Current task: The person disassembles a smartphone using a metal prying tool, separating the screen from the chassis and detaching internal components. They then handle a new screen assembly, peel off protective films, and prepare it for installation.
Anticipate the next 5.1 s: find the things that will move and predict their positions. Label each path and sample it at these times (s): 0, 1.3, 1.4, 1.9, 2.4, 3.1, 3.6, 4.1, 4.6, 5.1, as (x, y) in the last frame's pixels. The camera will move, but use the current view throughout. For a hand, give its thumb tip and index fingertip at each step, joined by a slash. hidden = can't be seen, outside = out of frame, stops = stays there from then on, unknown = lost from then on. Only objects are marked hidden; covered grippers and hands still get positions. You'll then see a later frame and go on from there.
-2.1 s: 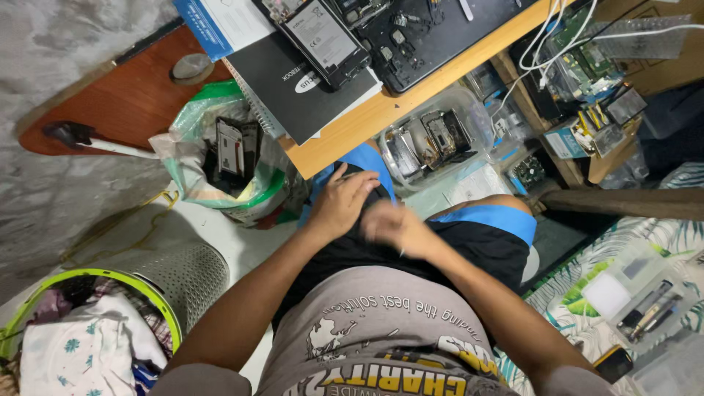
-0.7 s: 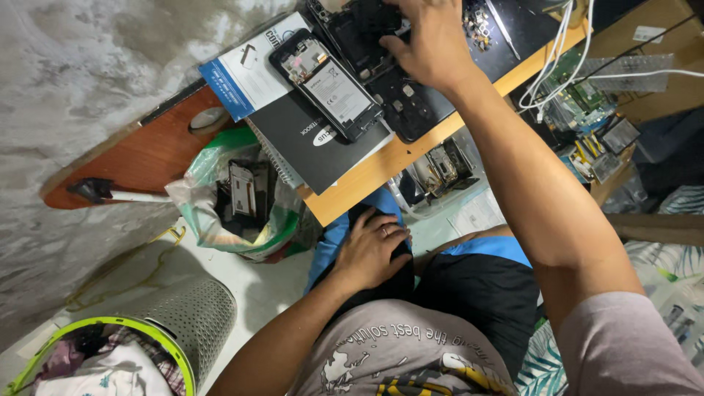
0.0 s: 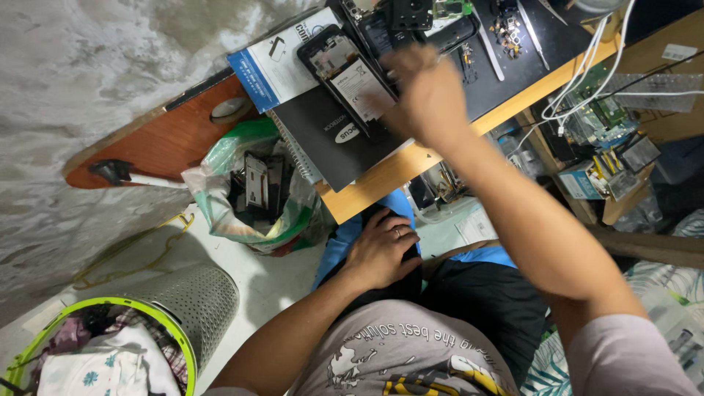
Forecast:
opened smartphone with white battery label: (347, 79) (431, 202) (435, 213) (436, 231) (440, 230) (449, 220) (440, 241) (437, 276) (423, 260) (424, 261)
left hand: (417, 265)/(415, 240) (421, 221)/(431, 205) (422, 227)/(434, 213) (424, 238)/(435, 231) (429, 234)/(439, 227) (425, 257)/(432, 212) (395, 230)/(432, 231) (449, 269)/(454, 247) (446, 246)/(444, 231) (445, 256)/(447, 242)
right hand: (369, 96)/(389, 60) (419, 246)/(466, 206) (428, 253)/(471, 217) (443, 268)/(444, 258) (454, 259)/(449, 258) (460, 252)/(453, 249) (473, 259)/(483, 238) (463, 249)/(463, 232) (448, 256)/(469, 233) (455, 267)/(481, 241)

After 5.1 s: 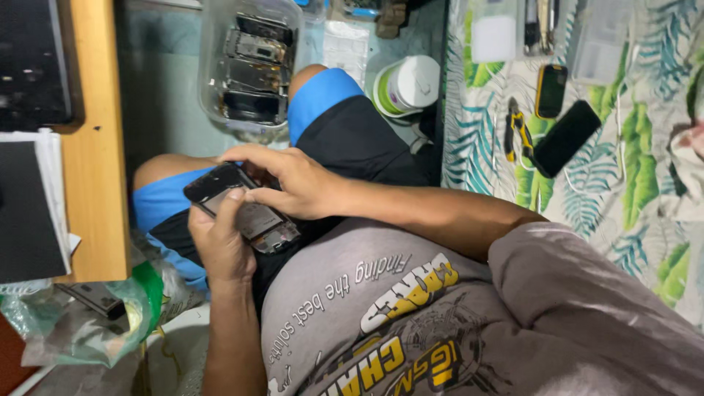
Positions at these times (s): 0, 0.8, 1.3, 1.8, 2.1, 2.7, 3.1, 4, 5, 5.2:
left hand: (236, 192)/(228, 176) (227, 198)/(224, 186) (231, 190)/(226, 182) (243, 186)/(234, 170) (230, 169)/(228, 162) (233, 179)/(231, 171) (235, 174)/(233, 169) (238, 174)/(237, 166) (234, 183)/(230, 166) (233, 182)/(232, 170)
right hand: (242, 196)/(219, 155) (535, 127)/(572, 138) (444, 117)/(493, 85) (250, 195)/(221, 156) (247, 185)/(218, 146) (245, 194)/(214, 156) (251, 189)/(222, 150) (250, 192)/(221, 152) (233, 171)/(224, 169) (231, 173)/(222, 173)

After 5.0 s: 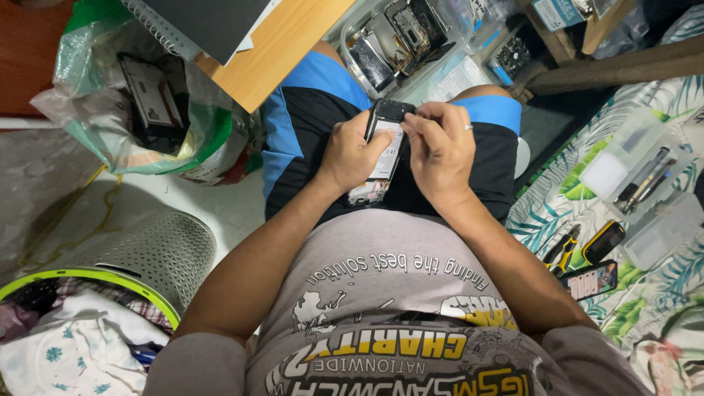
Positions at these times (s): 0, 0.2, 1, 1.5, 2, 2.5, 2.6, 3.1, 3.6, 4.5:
opened smartphone with white battery label: (381, 153) (379, 153) (381, 153) (380, 159) (369, 156) (372, 171) (368, 183) (392, 141) (388, 144) (415, 164)
tiny dark phone component strip: hidden hidden hidden (407, 115) (462, 90) (237, 130) (175, 141) hidden hidden hidden
left hand: (389, 131)/(393, 117) (387, 130)/(389, 120) (392, 133)/(392, 89) (396, 123)/(395, 115) (379, 113)/(385, 106) (382, 112)/(384, 93) (384, 113)/(390, 102) (394, 118)/(399, 108) (398, 133)/(398, 95) (410, 134)/(434, 160)
right hand: (405, 125)/(412, 119) (402, 124)/(407, 120) (413, 120)/(420, 120) (412, 116)/(420, 119) (487, 94)/(482, 87) (296, 144)/(292, 137) (211, 145)/(193, 138) (146, 136)/(138, 128) (186, 171)/(155, 153) (574, 278)/(576, 274)

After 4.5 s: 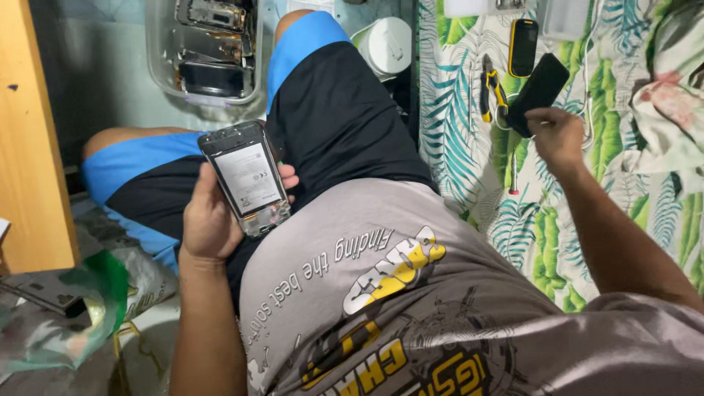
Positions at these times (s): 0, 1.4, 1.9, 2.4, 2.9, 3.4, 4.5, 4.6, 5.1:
opened smartphone with white battery label: (246, 178) (227, 177) (216, 176) (207, 176) (212, 175) (214, 176) (224, 175) stops
thin metal prying tool: hidden (269, 89) (259, 120) (296, 130) (257, 98) (254, 92) (231, 93) (233, 92) (236, 71)
left hand: (207, 163)/(268, 155) (170, 158)/(242, 142) (154, 158)/(226, 138) (146, 157)/(221, 140) (152, 154)/(227, 140) (156, 156)/(230, 138) (172, 153)/(235, 136) (172, 153)/(235, 136) (171, 158)/(237, 142)
right hand: (531, 121)/(531, 114) (263, 107)/(262, 107) (268, 145)/(242, 119) (301, 158)/(269, 126) (242, 113)/(234, 103) (234, 105)/(236, 102) (211, 114)/(216, 118) (210, 112)/(216, 115) (217, 85)/(227, 94)

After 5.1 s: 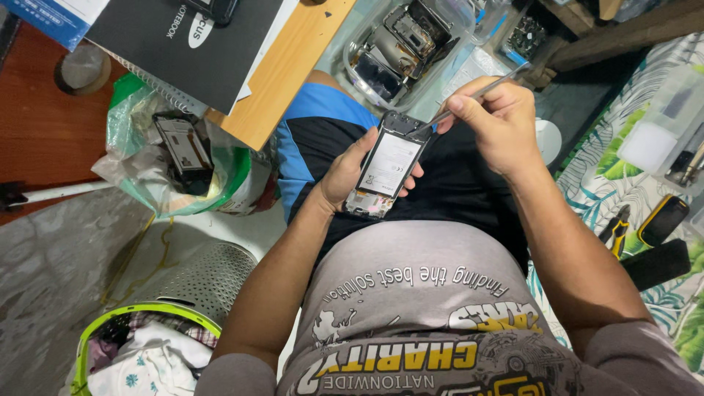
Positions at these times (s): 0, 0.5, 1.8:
thin metal prying tool: (473, 98) (465, 147) (469, 102)
left hand: (368, 128)/(415, 145) (357, 118)/(411, 137) (365, 126)/(414, 145)
right hand: (452, 100)/(449, 109) (446, 137)/(451, 138) (459, 97)/(454, 110)

